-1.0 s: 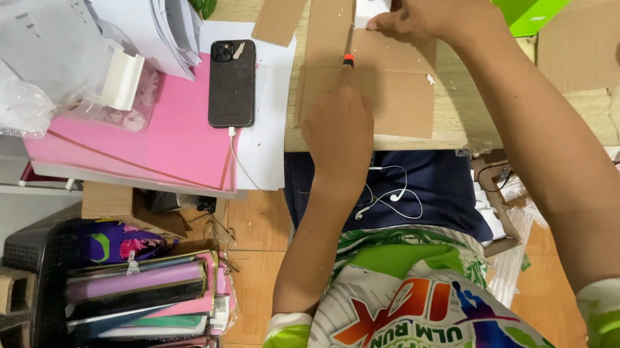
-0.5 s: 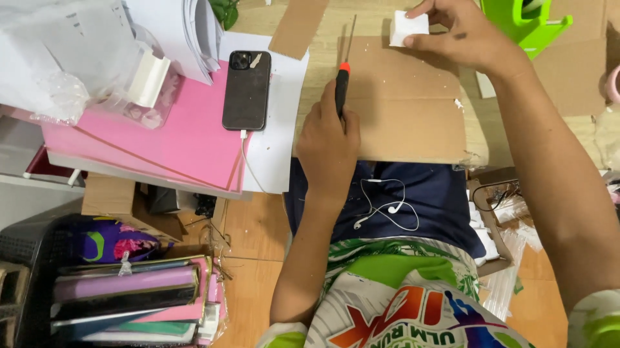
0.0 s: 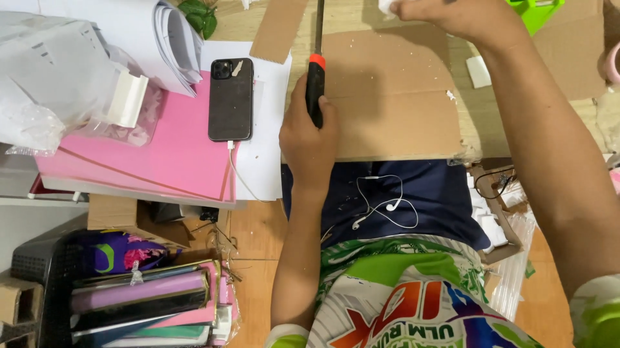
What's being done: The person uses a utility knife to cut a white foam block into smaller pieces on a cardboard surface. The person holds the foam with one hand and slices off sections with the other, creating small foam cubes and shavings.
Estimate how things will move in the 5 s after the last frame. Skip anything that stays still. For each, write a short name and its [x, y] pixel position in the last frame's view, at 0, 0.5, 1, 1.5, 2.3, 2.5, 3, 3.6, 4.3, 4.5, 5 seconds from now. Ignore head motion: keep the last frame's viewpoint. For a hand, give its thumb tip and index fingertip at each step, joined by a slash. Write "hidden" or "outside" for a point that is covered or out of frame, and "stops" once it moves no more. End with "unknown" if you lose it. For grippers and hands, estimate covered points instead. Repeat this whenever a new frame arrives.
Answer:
utility knife with black and orange handle: [317, 63] [322, 56] [324, 56] [324, 56] [325, 56] [324, 56] [324, 56] [339, 61] [355, 57] [356, 59] [351, 80]
white foam block: [388, 6] [366, 31] [361, 37] [363, 37] [360, 36] [361, 34] [363, 31] [360, 26] [363, 30] [363, 32] [362, 36]
left hand: [323, 103]/[306, 75] [329, 104]/[314, 70] [330, 102]/[316, 68] [331, 102]/[314, 69] [330, 102]/[315, 70] [330, 102]/[316, 70] [331, 101]/[316, 69] [342, 100]/[333, 76] [365, 88]/[357, 72] [365, 96]/[354, 73] [366, 117]/[351, 94]
right hand: [399, 7]/[423, 3] [357, 43]/[402, 41] [360, 49]/[373, 46] [363, 51]/[378, 47] [359, 50]/[379, 43] [355, 50]/[381, 42] [357, 49]/[388, 38] [357, 52]/[344, 31] [365, 55]/[380, 36] [362, 54]/[386, 44] [359, 55]/[384, 54]

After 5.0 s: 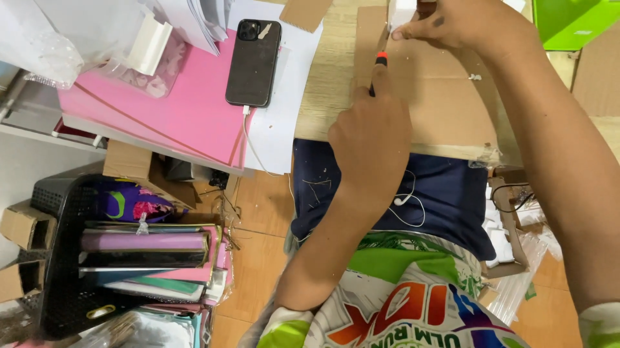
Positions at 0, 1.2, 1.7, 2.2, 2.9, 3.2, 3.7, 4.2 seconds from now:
utility knife with black and orange handle: [382, 58] [384, 63] [344, 62] [339, 54] [337, 53] [337, 51] [366, 5] outside
white foam block: [403, 14] [401, 13] outside outside outside outside outside outside
brown cardboard cutting sheet: [424, 79] [424, 79] [424, 79] [424, 79] [424, 79] [424, 79] [432, 60] [443, 38]
left hand: [390, 101]/[379, 73] [380, 108]/[378, 75] [366, 114]/[322, 71] [360, 109]/[315, 61] [358, 107]/[318, 63] [359, 106]/[328, 60] [361, 58]/[357, 11] [371, 52]/[383, 13]
right hand: [396, 34]/[423, 37] [392, 34]/[423, 33] outside outside outside/[431, 10] outside [393, 29]/outside [396, 12]/outside

